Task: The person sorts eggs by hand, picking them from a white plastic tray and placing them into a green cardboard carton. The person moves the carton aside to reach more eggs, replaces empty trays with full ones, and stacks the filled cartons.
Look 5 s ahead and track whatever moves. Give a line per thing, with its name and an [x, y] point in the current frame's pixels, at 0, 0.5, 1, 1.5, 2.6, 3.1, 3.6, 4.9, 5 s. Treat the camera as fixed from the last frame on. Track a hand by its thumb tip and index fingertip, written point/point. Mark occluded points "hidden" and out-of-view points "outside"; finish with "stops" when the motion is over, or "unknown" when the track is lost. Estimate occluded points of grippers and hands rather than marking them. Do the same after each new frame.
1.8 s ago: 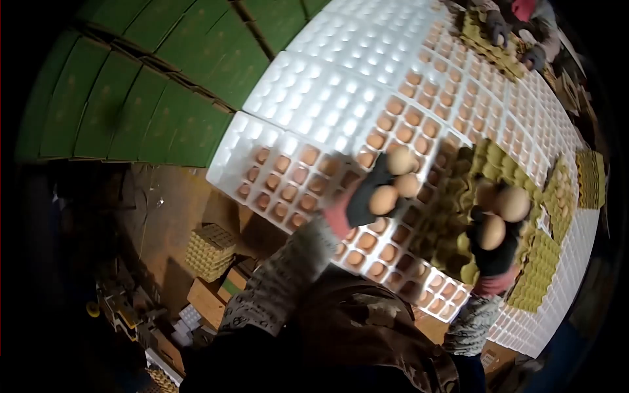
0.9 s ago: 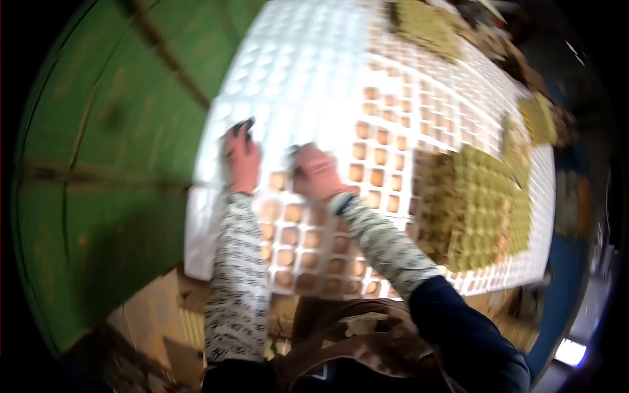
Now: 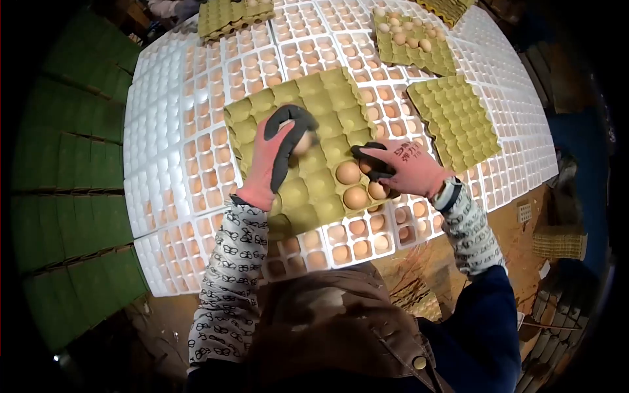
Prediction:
green cardboard egg tray: [307, 147] [307, 147] [307, 147] [307, 147] [478, 123] [456, 107] stops
green cardboard egg tray: hidden hidden hidden hidden [310, 156] [304, 168] stops
handful of brown eggs: [301, 142] [330, 188] [180, 240] [150, 200] hidden hidden hidden hidden hidden
handful of brown eggs: [371, 167] [391, 167] [218, 203] [176, 174] hidden hidden hidden hidden hidden
handful of brown eggs: hidden hidden hidden hidden [257, 119] [217, 118] [212, 118] [142, 170] [143, 172]
handful of brown eggs: hidden hidden hidden hidden [324, 98] [324, 97] [298, 103] [150, 141] [154, 125]
left hand: [306, 125]/[313, 118] [348, 190]/[344, 159] [175, 235]/[182, 225] [150, 205]/[150, 199] [238, 131]/[229, 112] [216, 116]/[218, 114] [218, 117]/[221, 102] [147, 163]/[140, 159] [139, 162]/[133, 157]
right hand: [383, 177]/[362, 150] [395, 188]/[389, 155] [215, 194]/[222, 186] [166, 170]/[169, 166] [531, 123]/[534, 115] [331, 103]/[313, 85] [309, 107]/[293, 89] [146, 141]/[150, 137] [146, 119]/[148, 122]

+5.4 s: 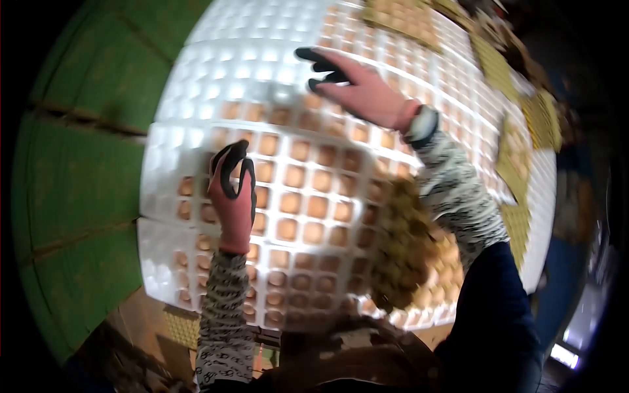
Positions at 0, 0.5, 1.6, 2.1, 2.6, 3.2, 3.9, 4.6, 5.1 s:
handful of brown eggs: hidden [429, 263] [449, 262] [197, 307] hidden hidden hidden hidden hidden
handful of brown eggs: hidden [462, 237] [485, 232] [242, 279] [155, 256] hidden hidden hidden hidden
handful of brown eggs: hidden hidden hidden hidden hidden hidden [424, 304] [406, 301] [156, 267]
handful of brown eggs: hidden hidden hidden hidden hidden hidden [459, 304] [453, 278] [197, 250]
left hand: [245, 165]/[241, 148] [426, 280]/[445, 245] [442, 279]/[448, 252] [195, 322]/[191, 312] [155, 284]/[143, 272] [152, 283]/[140, 272] [437, 296]/[445, 286] [400, 311]/[412, 290] [144, 270]/[157, 255]
right hand: [316, 84]/[306, 55] [463, 250]/[463, 220] [489, 244]/[488, 221] [247, 278]/[249, 270] [140, 251]/[144, 244] [283, 324]/[254, 315] [463, 308]/[464, 285] [453, 291]/[460, 267] [202, 263]/[206, 236]

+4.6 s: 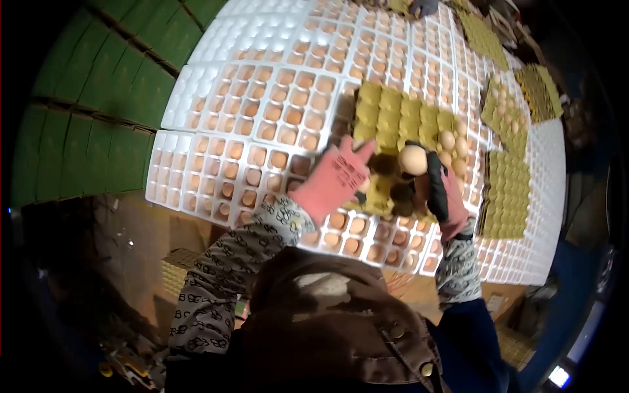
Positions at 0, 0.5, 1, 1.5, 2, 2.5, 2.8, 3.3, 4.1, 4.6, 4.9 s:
handful of brown eggs: [361, 183] [159, 154] [145, 143] hidden hidden hidden hidden hidden hidden hidden hidden
handful of brown eggs: [414, 165] [194, 127] [183, 101] hidden hidden hidden hidden hidden hidden hidden hidden
handful of brown eggs: hidden hidden hidden hidden [452, 141] [453, 139] [453, 139] [342, 115] hidden hidden hidden
handful of brown eggs: hidden hidden hidden hidden [483, 175] [476, 155] [472, 124] [439, 99] [214, 61] hidden hidden
left hand: [356, 196]/[366, 169] [149, 154]/[163, 148] [151, 137]/[143, 128] [176, 105]/[175, 93] [438, 164]/[448, 137] [449, 145]/[455, 127] [450, 161]/[459, 144] [340, 119]/[352, 99] [173, 110]/[168, 97] [183, 90]/[181, 79] [193, 77]/[192, 68]
right hand: [415, 179]/[421, 155] [194, 132]/[203, 119] [173, 92]/[176, 93] [307, 114]/[318, 82] [489, 181]/[496, 171] [486, 155]/[481, 144] [470, 142]/[474, 119] [460, 81]/[420, 83] [207, 50]/[208, 51] [213, 60]/[214, 50] [393, 82]/[398, 67]

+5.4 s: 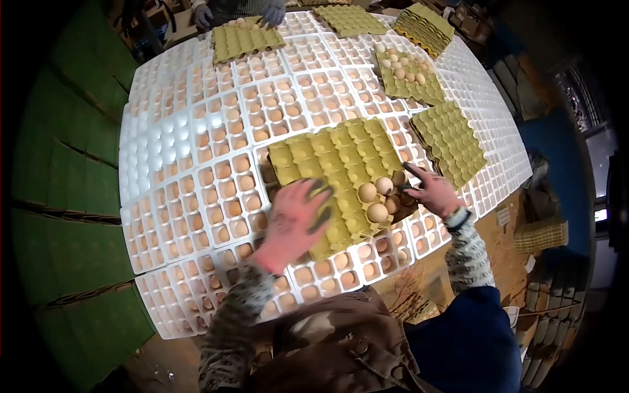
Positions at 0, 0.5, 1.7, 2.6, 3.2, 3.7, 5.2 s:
green cardboard egg tray: [341, 182] [341, 182] [341, 182] [341, 182] [354, 173] [458, 138] [451, 138]
green cardboard egg tray: hidden hidden hidden hidden hidden [335, 186] [205, 230]
handful of brown eggs: [374, 198] [393, 190] [119, 228] hidden hidden hidden hidden
handful of brown eggs: [401, 195] [429, 191] [149, 177] hidden hidden hidden hidden
handful of brown eggs: hidden hidden hidden hidden hidden [295, 155] [156, 213]
handful of brown eggs: hidden hidden hidden hidden hidden [343, 138] [211, 176]
left hand: [325, 218]/[326, 188] [391, 193]/[382, 171] [118, 230]/[124, 223] [119, 191]/[115, 184] [324, 248]/[304, 212] [291, 216]/[278, 205] [160, 219]/[150, 205]
right hand: [407, 191]/[409, 166] [431, 196]/[423, 180] [153, 177]/[153, 165] [144, 142]/[132, 132] [428, 186]/[428, 179] [475, 176]/[488, 175] [204, 182]/[194, 168]

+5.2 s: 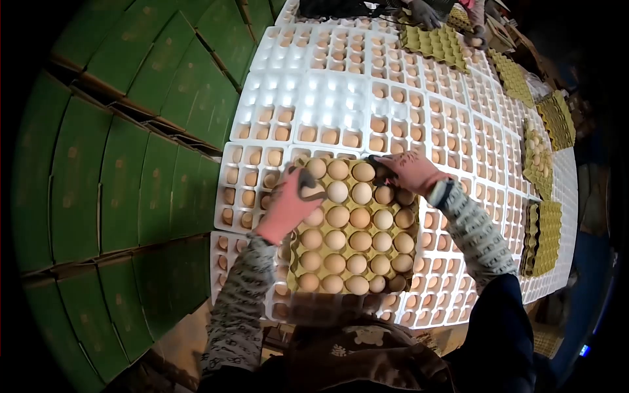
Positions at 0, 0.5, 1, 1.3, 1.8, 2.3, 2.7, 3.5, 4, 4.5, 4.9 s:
handful of brown eggs: [307, 184] [303, 159] [330, 153] [321, 117] hidden hidden hidden hidden hidden hidden hidden
handful of brown eggs: [384, 174] [374, 167] [390, 156] [360, 104] hidden hidden hidden hidden hidden hidden hidden
handful of brown eggs: hidden hidden hidden hidden [339, 193] [335, 192] [373, 182] [297, 94] [329, 75] [298, 68] hidden
handful of brown eggs: hidden hidden hidden hidden [401, 172] [443, 168] [441, 189] [392, 101] hidden hidden hidden
handful of brown eggs: hidden hidden hidden hidden hidden hidden hidden hidden hidden [312, 222] [294, 221]
left hand: [321, 199]/[310, 173] [308, 168]/[311, 141] [331, 164]/[337, 141] [306, 107]/[317, 103] [316, 90]/[317, 78] [345, 197]/[351, 172] [376, 192]/[380, 167] [284, 82]/[300, 85] [332, 80]/[324, 64] [307, 71]/[304, 58] [352, 233]/[355, 200]
right hand: [388, 182]/[378, 158] [379, 167]/[378, 152] [396, 150]/[388, 136] [360, 126]/[351, 102] [344, 95]/[341, 80] [455, 169]/[444, 152] [447, 194]/[438, 163] [388, 108]/[393, 94] [356, 86]/[357, 69] [443, 107]/[442, 96] [415, 233]/[406, 205]

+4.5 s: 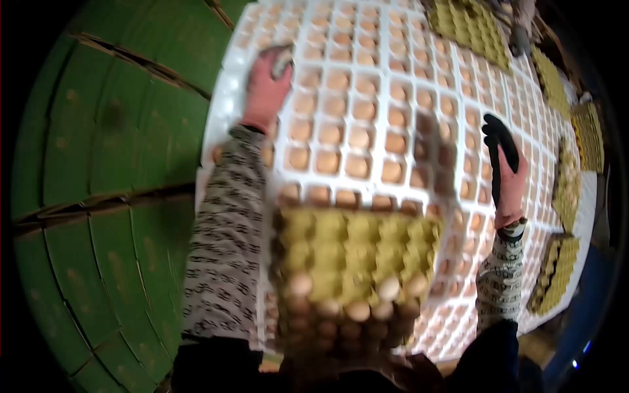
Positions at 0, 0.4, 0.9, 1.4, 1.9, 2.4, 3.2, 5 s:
green cardboard egg tray: [354, 283] [354, 283] [354, 283] [354, 283] [354, 283] [354, 283] [354, 283] [354, 306]
handful of brown eggs: [299, 287] [276, 292] [245, 298] [286, 312] [211, 155] hidden hidden hidden
handful of brown eggs: [403, 287] [413, 290] [404, 302] [382, 330] [287, 107] [261, 62] hidden hidden
left hand: [291, 69]/[287, 50] [342, 322]/[349, 290] [257, 332]/[265, 304] [288, 349]/[291, 312] [185, 169]/[208, 150] [221, 103]/[215, 92] [292, 345]/[301, 317] [288, 313]/[294, 294]
right hand: [494, 144]/[493, 124] [420, 307]/[416, 281] [417, 311]/[413, 277] [404, 341]/[389, 306] [292, 113]/[294, 92] [244, 41]/[244, 52] [344, 346]/[339, 295] [414, 302]/[415, 284]

